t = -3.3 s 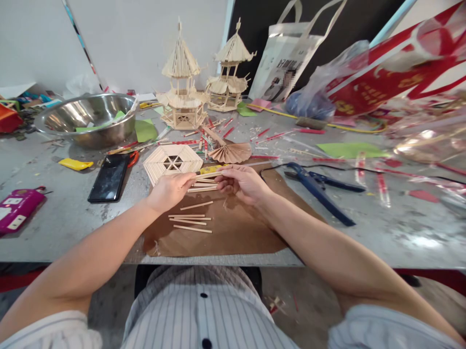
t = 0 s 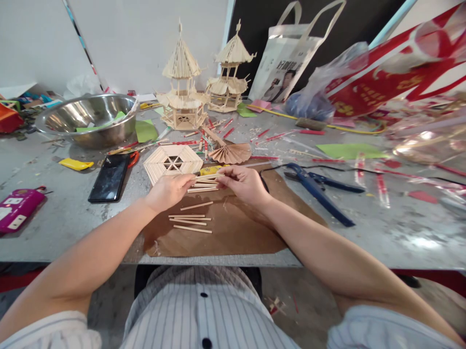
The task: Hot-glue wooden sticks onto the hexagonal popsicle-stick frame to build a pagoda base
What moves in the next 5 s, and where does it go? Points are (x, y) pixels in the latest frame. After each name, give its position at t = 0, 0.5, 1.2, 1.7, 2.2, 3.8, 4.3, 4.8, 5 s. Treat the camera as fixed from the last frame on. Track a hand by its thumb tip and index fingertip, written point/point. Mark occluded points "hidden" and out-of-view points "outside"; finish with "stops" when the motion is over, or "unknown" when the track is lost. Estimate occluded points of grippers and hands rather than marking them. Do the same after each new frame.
yellow hot glue gun: (211, 171) (211, 171) (211, 171) (211, 171) (211, 171) (225, 171) (218, 179) (220, 175) (223, 173)
glued wooden stick bundle: (207, 176) (207, 176) (206, 174) (207, 175) (193, 159) stops
left hand: (194, 183)/(196, 181) (193, 183)/(196, 181) (192, 173)/(196, 177) (195, 176)/(194, 186) (183, 163)/(185, 172) (178, 165)/(179, 169) stops
right hand: (217, 178)/(215, 175) (216, 178)/(215, 176) (218, 174)/(217, 172) (217, 176)/(215, 169) (218, 176)/(220, 179) (218, 183)/(216, 179) (212, 189)/(214, 186) (214, 185)/(216, 184) (216, 184)/(216, 181)

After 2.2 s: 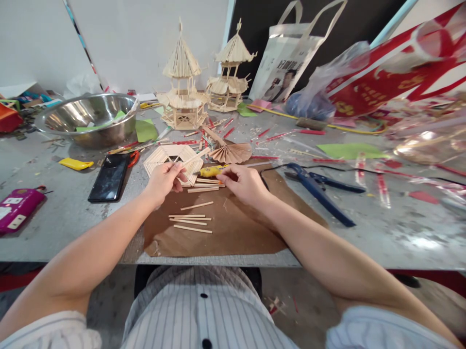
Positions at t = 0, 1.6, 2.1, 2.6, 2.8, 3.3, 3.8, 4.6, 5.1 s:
yellow hot glue gun: (213, 172) (226, 171) (218, 179) (221, 175) (223, 173) (228, 169) (230, 167) (232, 164) (234, 161)
left hand: (183, 163)/(185, 172) (178, 165)/(179, 169) stops
right hand: (219, 176)/(221, 179) (218, 183)/(216, 179) (212, 189)/(214, 186) (214, 185)/(216, 184) (216, 184)/(216, 181) (218, 180)/(219, 179) (219, 179)/(221, 176) (220, 177)/(224, 174) (223, 173)/(228, 172)

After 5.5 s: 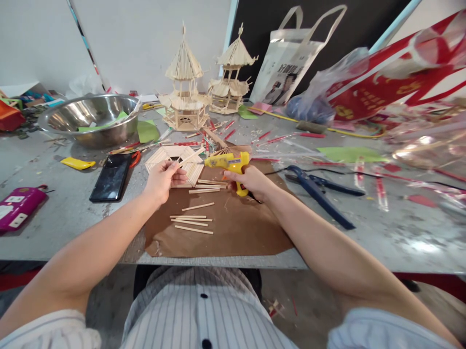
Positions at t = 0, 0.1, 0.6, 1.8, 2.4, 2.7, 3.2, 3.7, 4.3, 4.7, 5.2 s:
yellow hot glue gun: (233, 166) (229, 169) (225, 171) (216, 170) stops
glued wooden stick bundle: (190, 158) (190, 158) (191, 158) (201, 169) (206, 179) (206, 179) (207, 180) (208, 179) (210, 174) stops
single wooden stick: (198, 207) (198, 207) (198, 207) (209, 182) (207, 178) (207, 178) (207, 179) (208, 178) (210, 173) stops
left hand: (179, 164)/(177, 167) (180, 164)/(178, 167) (179, 164)/(179, 167) (187, 171)/(186, 174) (195, 176)/(191, 180) (196, 177)/(192, 181) (195, 176)/(192, 181) (198, 178)/(193, 179) (196, 174)/(190, 175) (197, 174)/(192, 175) (197, 174)/(197, 174)
right hand: (221, 173)/(227, 176) (219, 174)/(227, 180) (221, 175)/(229, 182) (220, 182)/(218, 183) (222, 180)/(219, 181) (221, 182)/(219, 182) (221, 181)/(219, 183) (220, 180)/(220, 179) (227, 173)/(221, 171) (229, 175)/(224, 173) (229, 175)/(225, 173)

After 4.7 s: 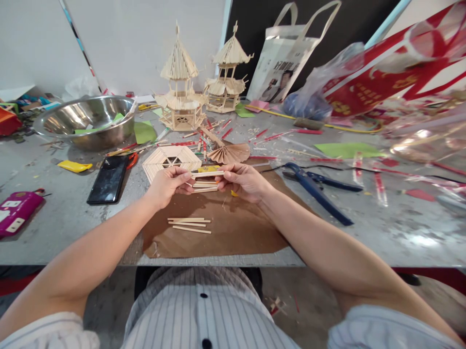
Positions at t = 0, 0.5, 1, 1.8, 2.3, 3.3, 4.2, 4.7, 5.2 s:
glued wooden stick bundle: (208, 174) (208, 175) (207, 173) (208, 175) (209, 176) (201, 181) (206, 187) stops
left hand: (193, 175)/(189, 176) (194, 175)/(194, 174) (198, 180)/(198, 171) (197, 178)/(198, 173) (197, 179)/(198, 174) (192, 181)/(193, 181) (210, 193)/(207, 196) stops
right hand: (226, 175)/(221, 172) (226, 175)/(222, 172) (224, 170)/(224, 170) (227, 174)/(225, 174) (227, 176)/(226, 175) (208, 188)/(206, 188) (201, 201)/(206, 205) stops

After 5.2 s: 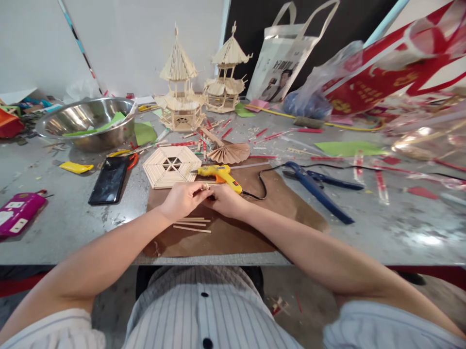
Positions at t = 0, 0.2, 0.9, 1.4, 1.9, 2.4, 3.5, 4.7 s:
left hand: (211, 192)/(206, 198) (210, 191)/(205, 199) (210, 192)/(205, 199) (210, 192)/(204, 200) (210, 192)/(204, 200) (201, 178)/(198, 180) (192, 184)/(192, 186) (194, 188)/(190, 194)
right hand: (204, 199)/(205, 205) (203, 200)/(206, 206) (204, 199)/(204, 205) (204, 199)/(205, 205) (203, 199)/(204, 204) (203, 194)/(205, 195) (216, 182)/(216, 183) (200, 222)/(200, 216)

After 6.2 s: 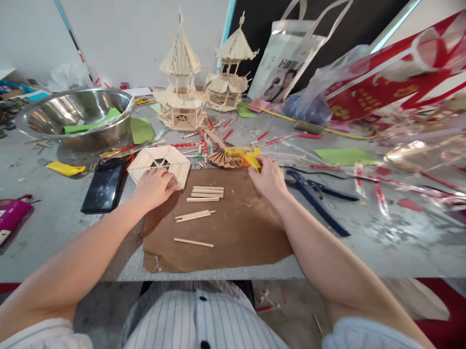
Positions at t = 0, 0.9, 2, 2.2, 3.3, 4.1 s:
left hand: (177, 186)/(174, 179) (191, 200)/(190, 199) (196, 217)/(186, 212) (194, 214)/(188, 211) (195, 211)/(189, 211) (194, 207)/(188, 207)
right hand: (252, 168)/(253, 158) (219, 191)/(217, 191) (220, 193)/(218, 192) (221, 191)/(219, 191) (190, 150)/(189, 151) (189, 148)/(189, 150)

